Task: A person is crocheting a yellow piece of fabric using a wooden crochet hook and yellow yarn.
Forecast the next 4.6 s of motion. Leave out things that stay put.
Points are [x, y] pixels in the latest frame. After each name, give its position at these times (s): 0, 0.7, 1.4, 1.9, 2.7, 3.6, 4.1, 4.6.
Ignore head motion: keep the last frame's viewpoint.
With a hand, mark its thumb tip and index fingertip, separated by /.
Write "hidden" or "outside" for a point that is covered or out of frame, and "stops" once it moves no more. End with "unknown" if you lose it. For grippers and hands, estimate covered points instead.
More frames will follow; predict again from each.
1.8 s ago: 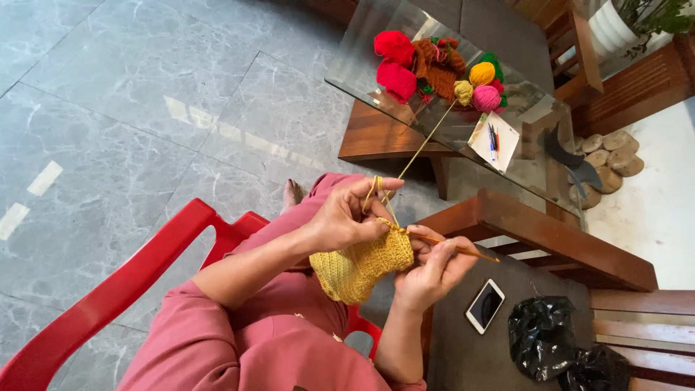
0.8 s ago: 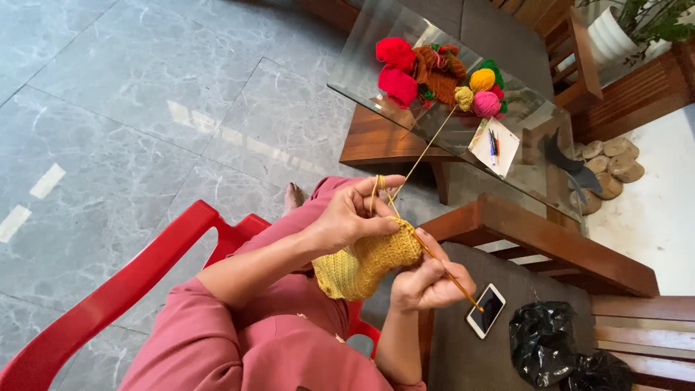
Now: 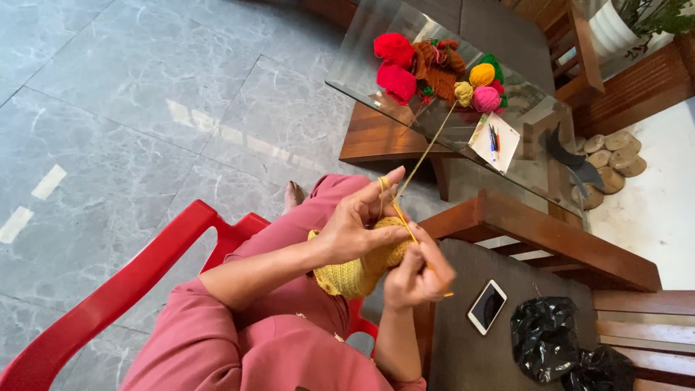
yellow crocheted fabric: [362, 265] [357, 261] [374, 265] [374, 275] [372, 260] [363, 263] [371, 267] [360, 261]
wooden crochet hook: [419, 245] [449, 262] [452, 242] [448, 254] [436, 260] [446, 239] [428, 237] [447, 239]
left hand: [406, 236]/[403, 172] [397, 232]/[406, 186] [389, 221]/[393, 211] [397, 223]/[399, 225] [402, 228]/[405, 180] [403, 233]/[404, 172] [409, 247]/[396, 163] [398, 236]/[409, 178]
right hand: [417, 240]/[425, 246] [452, 260]/[456, 263] [459, 244]/[463, 243] [459, 254]/[460, 252] [428, 249]/[436, 253] [455, 241]/[460, 242] [435, 244]/[433, 240] [460, 240]/[460, 239]

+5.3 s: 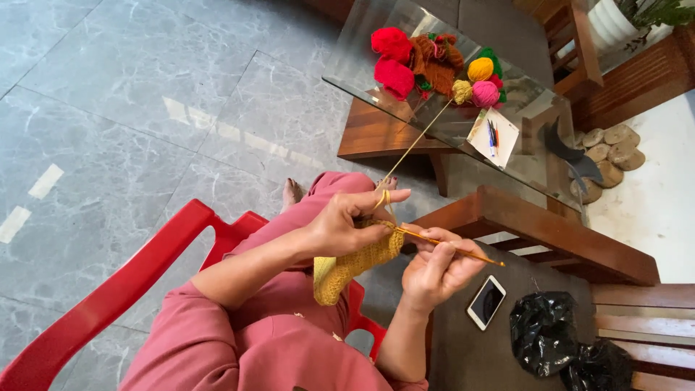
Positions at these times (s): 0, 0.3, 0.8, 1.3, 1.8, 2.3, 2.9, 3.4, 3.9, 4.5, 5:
yellow crocheted fabric: [352, 263] [357, 263] [359, 259] [358, 261] [362, 263] [357, 259] [359, 259] [354, 260] [364, 264] [366, 271] [368, 270]
wooden crochet hook: [450, 247] [410, 247] [432, 263] [444, 265] [440, 259] [432, 252] [425, 244] [450, 251] [437, 236] [437, 243] [415, 253]
left hand: [389, 229]/[407, 190] [396, 224]/[392, 162] [394, 233]/[396, 166] [393, 237]/[401, 174] [398, 235]/[406, 183] [398, 234]/[401, 169] [396, 228]/[401, 176] [390, 233]/[403, 202] [390, 235]/[401, 214] [385, 217]/[408, 204] [407, 240]/[406, 178]
right hand: [452, 245]/[457, 247] [409, 241]/[419, 249] [427, 253]/[434, 258] [445, 260]/[445, 261] [436, 250]/[440, 257] [422, 245]/[424, 246] [420, 239]/[425, 240] [458, 253]/[461, 252] [449, 238]/[450, 238] [449, 242]/[450, 240] [408, 247]/[419, 252]

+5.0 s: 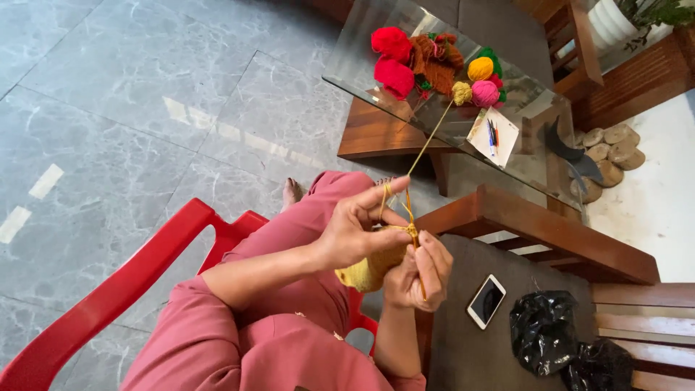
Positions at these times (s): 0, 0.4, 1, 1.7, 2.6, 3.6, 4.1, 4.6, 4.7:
yellow crocheted fabric: [370, 269] [362, 257] [351, 257] [354, 259] [356, 259] [381, 271] [370, 255] [368, 259] [365, 259]
wooden crochet hook: [417, 253] [443, 253] [443, 250] [447, 266] [452, 249] [444, 239] [420, 247] [442, 235] [443, 231]
left hand: [409, 240]/[408, 178] [395, 228]/[407, 187] [381, 235]/[403, 214] [383, 235]/[408, 209] [396, 234]/[396, 204] [376, 203]/[371, 214] [406, 228]/[397, 161] [404, 237]/[409, 176] [403, 237]/[409, 176]
right hand: [410, 247]/[421, 252] [445, 251]/[446, 252] [453, 253]/[458, 253] [449, 268]/[461, 269] [459, 249]/[465, 250] [454, 240]/[459, 239] [417, 241]/[423, 249] [448, 233]/[450, 238] [453, 233]/[454, 236]

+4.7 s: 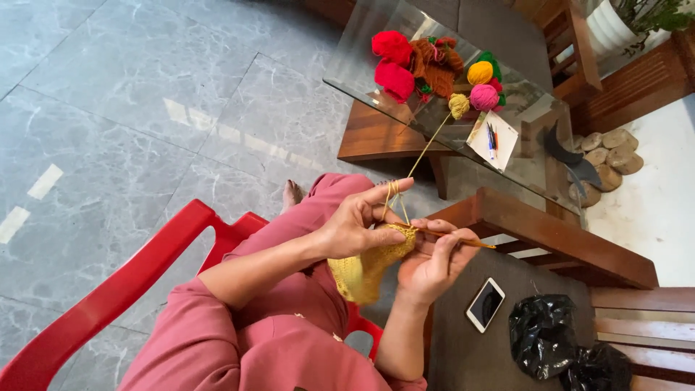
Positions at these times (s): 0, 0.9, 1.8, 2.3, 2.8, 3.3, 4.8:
yellow crocheted fabric: [366, 262] [358, 261] [356, 254] [367, 262] [359, 252] [360, 257] [348, 253]
wooden crochet hook: [443, 235] [434, 258] [442, 260] [421, 249] [433, 251] [443, 253] [444, 262]
left hand: [403, 240]/[410, 179] [394, 226]/[401, 176] [394, 229]/[406, 178] [401, 230]/[407, 183] [394, 221]/[399, 180] [399, 229]/[399, 199] [379, 223]/[404, 183]
right hand: [453, 237]/[455, 239] [433, 248]/[439, 251] [450, 261]/[453, 265] [415, 248]/[424, 253] [438, 254]/[440, 258] [448, 252]/[455, 257] [449, 267]/[457, 265]

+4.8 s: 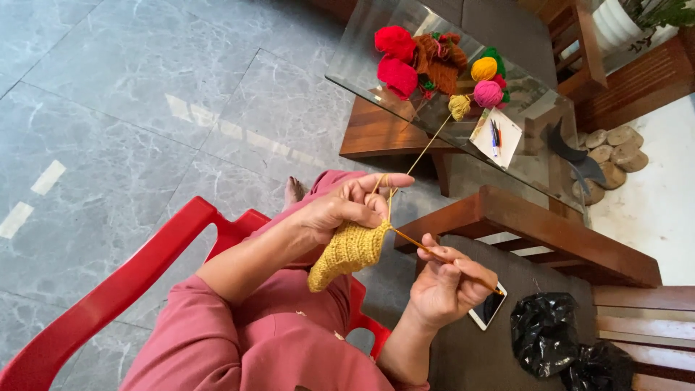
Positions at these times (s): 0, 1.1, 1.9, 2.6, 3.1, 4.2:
wooden crochet hook: [446, 261] [445, 229] [451, 241] [409, 243] [440, 263] [420, 243]
left hand: [381, 221]/[407, 181] [403, 233]/[411, 182] [390, 234]/[412, 191] [400, 228]/[406, 177] [396, 233]/[407, 182] [401, 231]/[398, 167]
right hand: [452, 266]/[460, 264] [452, 235]/[454, 236] [457, 241]/[460, 243] [403, 243]/[412, 246] [444, 269]/[448, 270] [409, 241]/[415, 244]

